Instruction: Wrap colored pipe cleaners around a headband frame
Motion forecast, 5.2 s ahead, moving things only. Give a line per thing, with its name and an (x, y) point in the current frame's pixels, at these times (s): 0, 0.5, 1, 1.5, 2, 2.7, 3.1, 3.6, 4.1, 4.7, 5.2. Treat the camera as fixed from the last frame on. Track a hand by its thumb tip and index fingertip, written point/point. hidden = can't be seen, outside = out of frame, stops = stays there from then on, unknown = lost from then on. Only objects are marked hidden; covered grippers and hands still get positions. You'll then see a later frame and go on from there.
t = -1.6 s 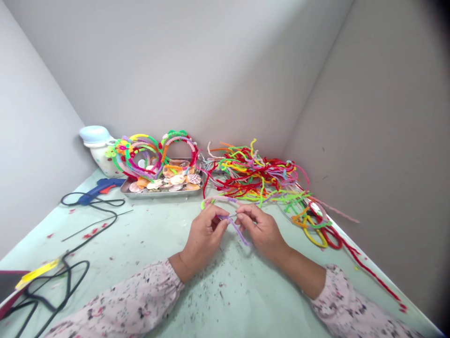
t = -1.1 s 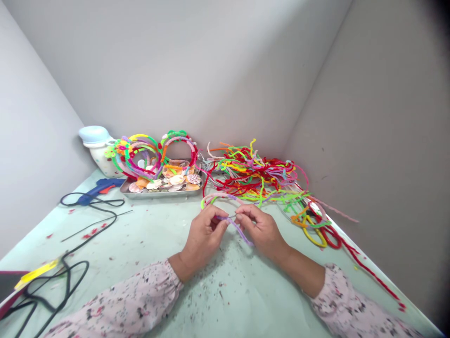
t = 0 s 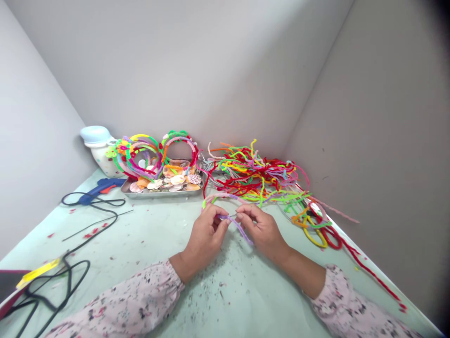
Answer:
multicolored partly wrapped headband: (224, 196) (224, 193) (224, 193) (224, 195) (224, 198) (224, 198) (225, 204) (224, 204) (230, 203) (236, 197) (235, 198)
purple pipe cleaner: (240, 230) (242, 227) (242, 230) (244, 227) (246, 224) (245, 226) (250, 220) (268, 208) (277, 204) (275, 199) (281, 209)
left hand: (228, 220)/(228, 217) (228, 220)/(227, 221) (228, 221)/(228, 221) (227, 220)/(228, 219) (227, 220)/(227, 221) (227, 220)/(228, 216) (225, 215)/(225, 203) (206, 200)/(211, 196) (212, 201)/(215, 198) (225, 211)/(227, 209) (195, 191)/(196, 189)
right hand: (240, 215)/(237, 214) (239, 217)/(236, 216) (238, 218)/(235, 217) (239, 216)/(236, 215) (237, 218)/(235, 216) (239, 218)/(237, 214) (241, 213)/(239, 213) (244, 211)/(241, 210) (253, 202)/(250, 204) (258, 198)/(254, 199) (258, 198)/(255, 200)

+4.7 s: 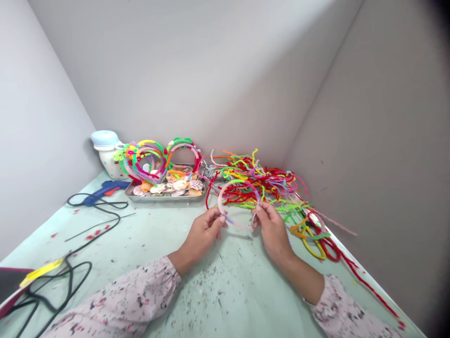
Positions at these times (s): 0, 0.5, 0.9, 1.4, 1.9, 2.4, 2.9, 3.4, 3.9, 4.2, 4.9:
multicolored partly wrapped headband: (238, 205) (236, 205) (228, 218) (229, 229) (230, 234) (231, 221) (231, 223) (229, 218) (229, 218) (228, 216) (227, 214)
purple pipe cleaner: (276, 208) (281, 218) (277, 215) (271, 217) (273, 206) (272, 220) (267, 229) (269, 240) (266, 239) (265, 239) (264, 232)
left hand: (226, 218)/(229, 216) (198, 197)/(199, 195) (201, 194)/(199, 180) (225, 214)/(229, 210) (228, 213)/(226, 214) (229, 221)/(232, 219) (230, 229)/(233, 227) (230, 233)/(234, 232) (229, 232)/(233, 232) (229, 232)/(233, 232) (229, 234)/(233, 236)
right hand: (259, 206)/(255, 207) (258, 206)/(256, 208) (249, 213)/(246, 212) (244, 224)/(239, 222) (246, 224)/(243, 219) (246, 222)/(244, 219) (241, 231)/(239, 225) (241, 231)/(238, 231) (241, 231)/(237, 232) stops

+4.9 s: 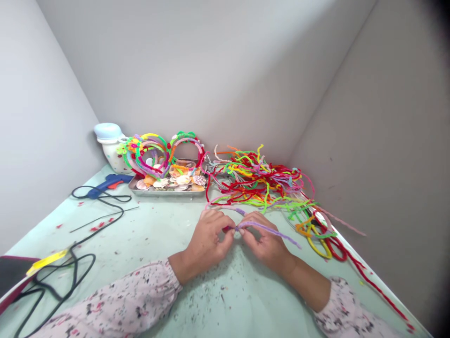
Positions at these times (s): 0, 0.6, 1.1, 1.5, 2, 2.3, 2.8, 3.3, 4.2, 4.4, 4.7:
purple pipe cleaner: (269, 229) (267, 221) (268, 225) (267, 218) (267, 214) (266, 219) (263, 209) (261, 207) (258, 203) stops

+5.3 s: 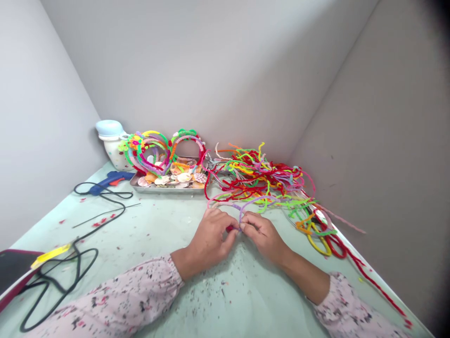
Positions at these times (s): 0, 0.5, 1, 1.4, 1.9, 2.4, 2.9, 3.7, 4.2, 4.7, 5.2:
purple pipe cleaner: (256, 199) (253, 192) (251, 192) (248, 190) (243, 190) (242, 190) (236, 198) (234, 206) (235, 207) stops
left hand: (235, 232)/(239, 232) (234, 223)/(236, 224) (234, 222)/(236, 224) (233, 221)/(236, 223) (233, 222)/(235, 223) (233, 222)/(235, 222) stops
right hand: (242, 224)/(245, 233) (245, 221)/(245, 219) (243, 223)/(242, 220) (243, 222)/(240, 220) (242, 222)/(239, 220) (242, 222)/(238, 219) (242, 221)/(238, 221) (242, 222)/(238, 222) (244, 221)/(238, 220) (243, 221)/(240, 226) (242, 221)/(240, 226)

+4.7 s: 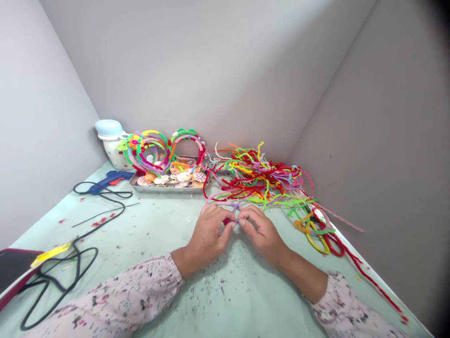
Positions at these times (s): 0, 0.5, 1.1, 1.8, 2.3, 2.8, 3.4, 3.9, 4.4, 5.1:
purple pipe cleaner: (236, 207) (237, 208) (238, 213) (239, 212) (240, 211) (240, 211) (239, 217) (238, 221) (239, 224) (234, 215)
left hand: (234, 224)/(236, 223) (234, 223)/(236, 223) (235, 224)/(237, 224) (234, 224)/(236, 224) (236, 225)/(237, 225) (235, 225)/(237, 225) (233, 222)/(238, 221) (235, 223)/(238, 223) (234, 221)/(238, 222) (229, 216)/(233, 216)
right hand: (241, 220)/(239, 225) (241, 220)/(239, 225) (242, 219)/(239, 227) (241, 220)/(237, 227) (241, 220)/(240, 230) (242, 220)/(242, 231) (242, 224)/(238, 221) (243, 222)/(239, 216) (240, 223)/(238, 216) (239, 225)/(237, 220)

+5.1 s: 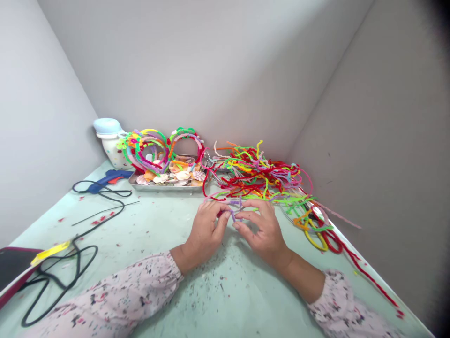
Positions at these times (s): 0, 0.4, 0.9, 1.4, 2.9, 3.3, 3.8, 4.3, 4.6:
purple pipe cleaner: (233, 212) (233, 216) (233, 217) (237, 222) (242, 228) (243, 228) (244, 227) stops
right hand: (238, 222)/(237, 217) (239, 223)/(236, 222) (239, 224)/(238, 227) (241, 218)/(240, 213) (239, 219)/(237, 218) stops

